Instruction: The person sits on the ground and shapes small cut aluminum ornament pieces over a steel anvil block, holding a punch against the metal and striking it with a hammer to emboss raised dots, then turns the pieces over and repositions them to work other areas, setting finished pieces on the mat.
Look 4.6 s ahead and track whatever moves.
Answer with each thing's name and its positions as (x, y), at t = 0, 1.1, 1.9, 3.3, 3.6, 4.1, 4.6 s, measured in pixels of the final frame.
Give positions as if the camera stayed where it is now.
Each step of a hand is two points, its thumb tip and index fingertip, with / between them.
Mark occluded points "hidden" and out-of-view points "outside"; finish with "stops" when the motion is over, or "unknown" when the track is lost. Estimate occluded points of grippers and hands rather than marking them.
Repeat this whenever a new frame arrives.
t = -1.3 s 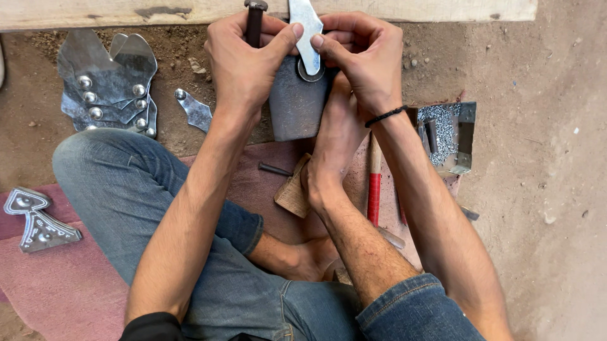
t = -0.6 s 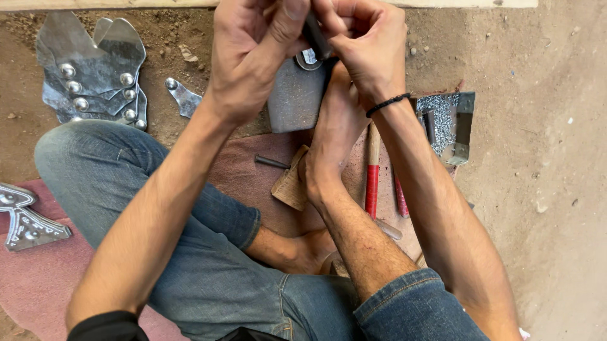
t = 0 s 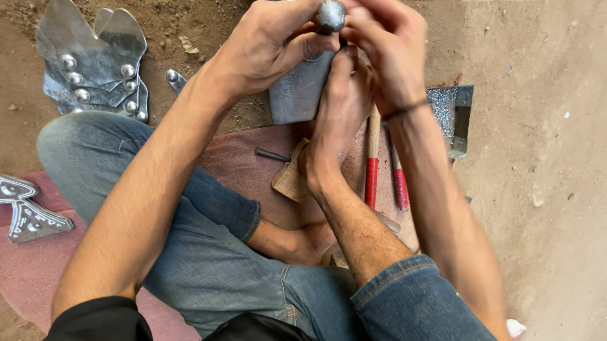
small flat aluminum ornament piece: hidden outside outside (309, 30) stops
dark steel punch: (329, 18) (335, 13) (342, 22) outside outside outside outside
large hammer with red-taped wooden handle: (399, 180) outside (578, 139) (491, 138) (406, 110) (381, 115) (425, 106)
left hand: (331, 41)/(328, 24) (334, 36)/(339, 15) (332, 40)/(334, 14) outside outside stops
right hand: (355, 27)/(351, 11) (379, 97)/(403, 77) (366, 85)/(376, 62) (410, 186)/(399, 180) (388, 167)/(385, 166) (337, 83)/(342, 93) (403, 160)/(391, 164)

